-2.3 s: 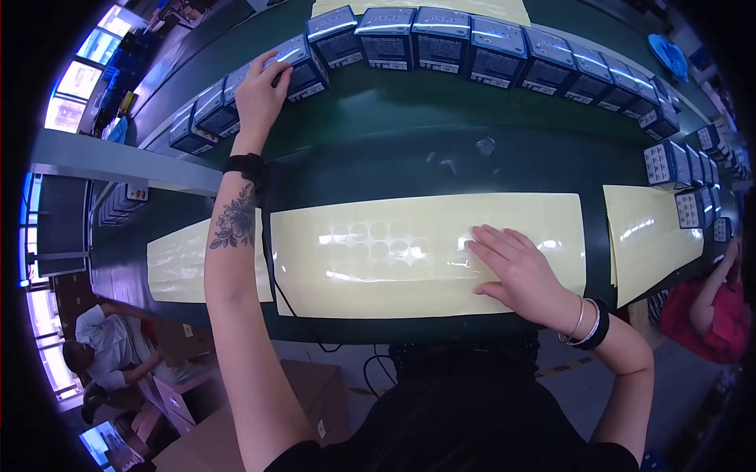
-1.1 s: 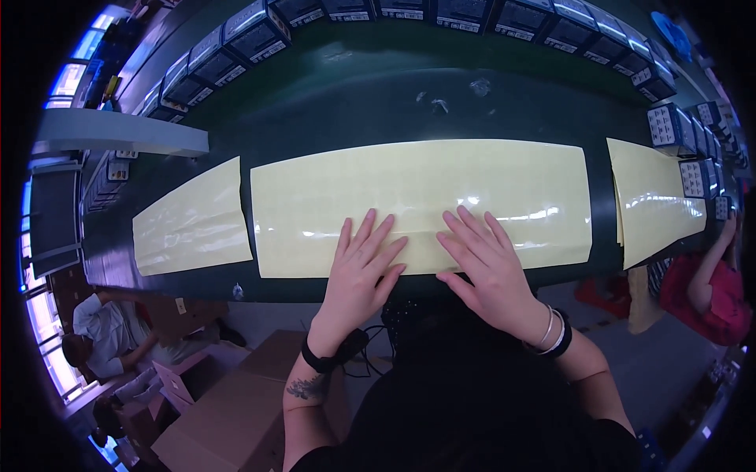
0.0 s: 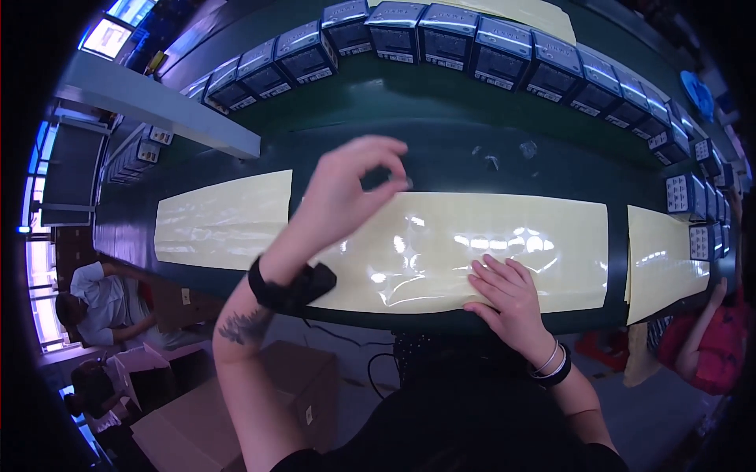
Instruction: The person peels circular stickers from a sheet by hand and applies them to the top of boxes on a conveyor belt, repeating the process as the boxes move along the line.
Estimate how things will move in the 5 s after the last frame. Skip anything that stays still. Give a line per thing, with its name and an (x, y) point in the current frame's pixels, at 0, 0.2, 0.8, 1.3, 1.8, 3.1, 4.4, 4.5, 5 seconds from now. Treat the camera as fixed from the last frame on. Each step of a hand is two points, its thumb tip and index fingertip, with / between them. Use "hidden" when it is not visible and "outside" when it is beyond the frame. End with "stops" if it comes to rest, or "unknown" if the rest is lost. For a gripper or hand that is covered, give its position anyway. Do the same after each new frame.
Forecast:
yellow sticker sheet: (449, 251) (450, 253) (456, 252) (472, 247) (466, 247) (463, 252) stops
clear round sticker: (405, 183) (334, 44) hidden hidden hidden hidden hidden hidden hidden
left hand: (399, 187)/(394, 177) (332, 50)/(326, 46) (328, 25)/(328, 17) (437, 240)/(458, 219) (466, 300)/(476, 291) (323, 42)/(333, 23) (393, 210)/(397, 197) (352, 93)/(351, 82) (343, 41)/(344, 30)
right hand: (468, 308)/(470, 278) (465, 312)/(467, 280) (468, 310)/(473, 278) (484, 302)/(488, 275) (480, 300)/(483, 271) (488, 307)/(491, 274) (467, 304)/(470, 276) stops

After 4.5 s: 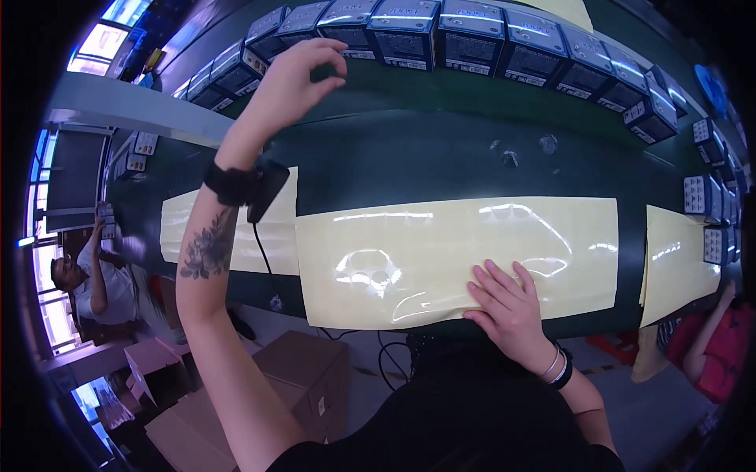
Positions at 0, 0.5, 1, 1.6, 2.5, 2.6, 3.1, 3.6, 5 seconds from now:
yellow sticker sheet: (461, 260) (464, 261) (458, 254) (457, 249) (471, 249) stops
left hand: (338, 85)/(336, 73) (330, 30)/(331, 18) (341, 63)/(345, 28) (426, 298)/(430, 290) (418, 309)/(430, 299) (409, 289)/(417, 279) (328, 48)/(325, 41) (326, 47)/(329, 30) (421, 295)/(425, 290)
right hand: (468, 316)/(471, 286) (470, 320)/(473, 289) (448, 311)/(448, 277) (447, 303)/(444, 276) unknown

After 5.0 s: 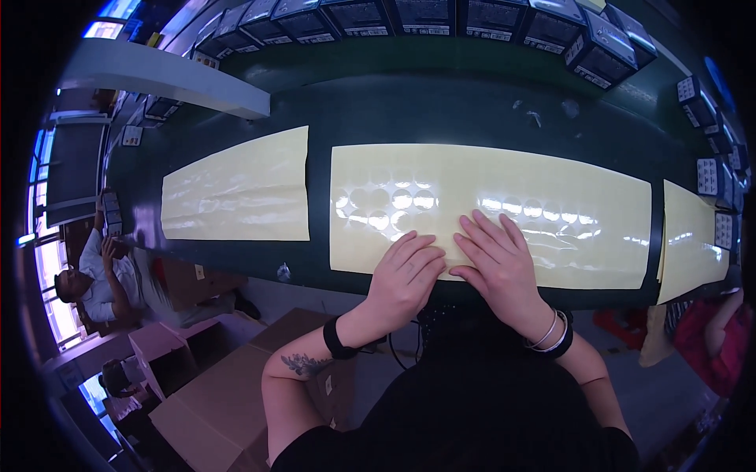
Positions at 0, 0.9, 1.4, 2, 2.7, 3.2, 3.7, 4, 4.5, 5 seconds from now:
yellow sticker sheet: (490, 214) (502, 216) (501, 218) (498, 217) (497, 222) (495, 221) (500, 222) stops
left hand: (437, 268)/(442, 263) (322, 12)/(319, 5) (316, 15)/(318, 6) (389, 137)/(403, 98) (432, 268)/(443, 242) (434, 270)/(440, 257) (433, 283)/(438, 273) (437, 283)/(439, 270) (423, 276)/(425, 264) (288, 32)/(289, 24)
right hand: (455, 271)/(457, 238) (452, 287)/(464, 238) (454, 282)/(464, 240) (451, 265)/(456, 238) (448, 273)/(448, 238) (454, 271)/(452, 244) (458, 273)/(454, 254) (457, 277)/(453, 255) (451, 297)/(455, 257) (448, 302)/(454, 256)

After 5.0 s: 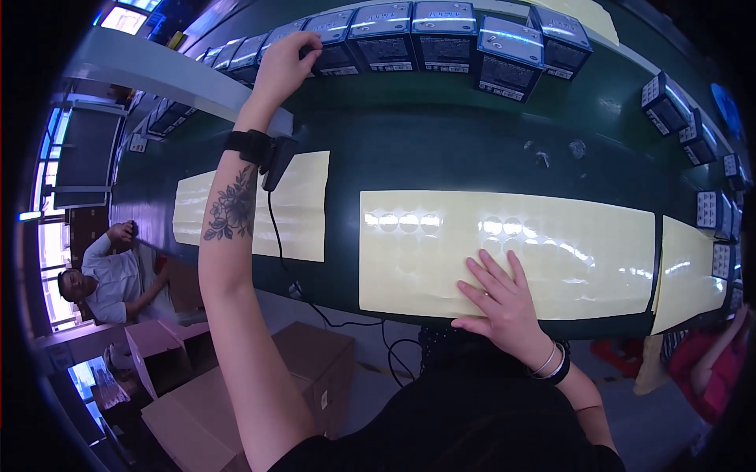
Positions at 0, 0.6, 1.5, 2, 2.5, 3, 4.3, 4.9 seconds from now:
left hand: (315, 52)/(316, 43) (308, 55)/(311, 37) (421, 302)/(430, 285) (415, 301)/(422, 282) (417, 308)/(424, 299) (375, 237)/(374, 229) (291, 61)/(290, 53) (392, 306)/(402, 283)
right hand: (454, 327)/(461, 284) (458, 317)/(464, 283) (437, 306)/(439, 275) (428, 307)/(433, 271) (428, 309)/(435, 276) (419, 328)/(437, 278) (418, 331)/(434, 282) (408, 312)/(412, 281)

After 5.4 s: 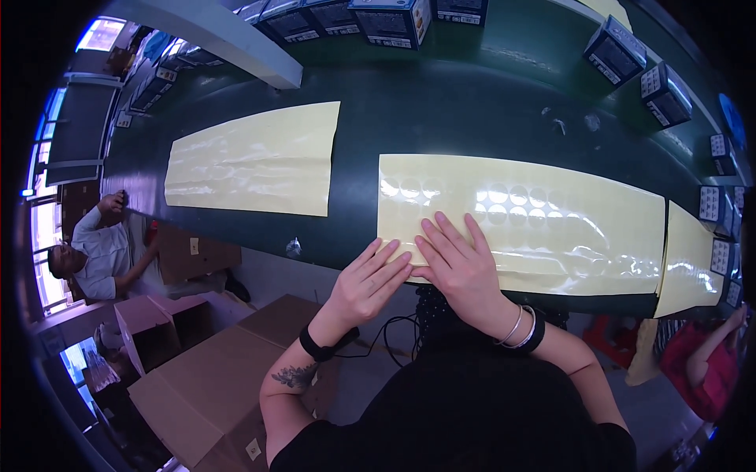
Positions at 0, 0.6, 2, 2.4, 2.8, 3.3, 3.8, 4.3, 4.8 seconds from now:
yellow sticker sheet: (524, 224) (531, 223) hidden hidden (539, 229) (541, 231) (550, 233) (548, 225) (557, 224)
blue product box: (391, 20) (391, 20) (391, 20) (391, 20) (358, 8) outside outside (554, 42) (578, 44)
blue product box: (461, 11) (461, 11) (461, 11) (461, 11) (461, 11) (461, 11) outside (610, 53) (626, 66)
left hand: (399, 275)/(410, 262) (378, 217)/(380, 205) (282, 6)/(283, 2) (285, 4)/(287, 3) (326, 8)/outside outside outside (595, 34)/(560, 2) (425, 247)/(439, 223)

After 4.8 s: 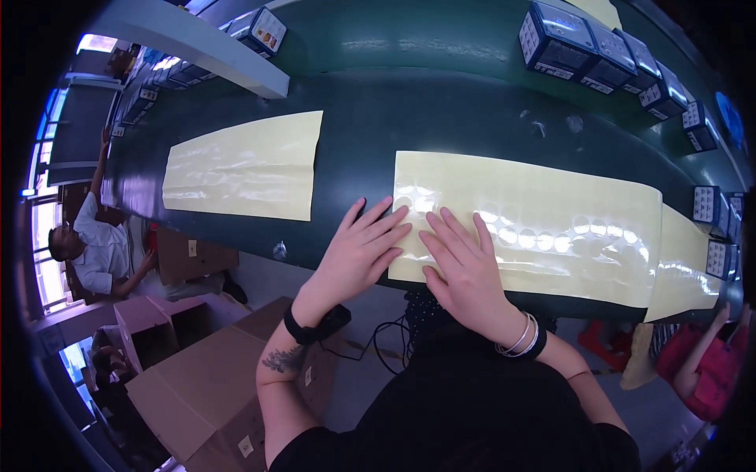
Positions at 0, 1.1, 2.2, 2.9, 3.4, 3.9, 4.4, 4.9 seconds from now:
yellow sticker sheet: (529, 224) (553, 228) (536, 228) (533, 228) (537, 233) (541, 234) (547, 234) (535, 234)
clear round sticker: hidden (482, 139) (521, 22) hidden hidden hidden hidden hidden
clear round sticker: hidden hidden hidden hidden (468, 155) (531, 20) hidden hidden
left hand: (393, 248)/(406, 224) (479, 142)/(475, 125) (518, 25)/(518, 20) (422, 239)/(428, 228) (463, 157)/(458, 146) (532, 24)/(525, 17) (501, 25)/(509, 7) (395, 246)/(406, 224)
right hand: (424, 268)/(424, 236) (412, 255)/(422, 225) (444, 243)/(440, 217) (438, 244)/(442, 221) (420, 267)/(440, 220) (416, 270)/(437, 223) (407, 268)/(426, 226) (442, 266)/(441, 248)

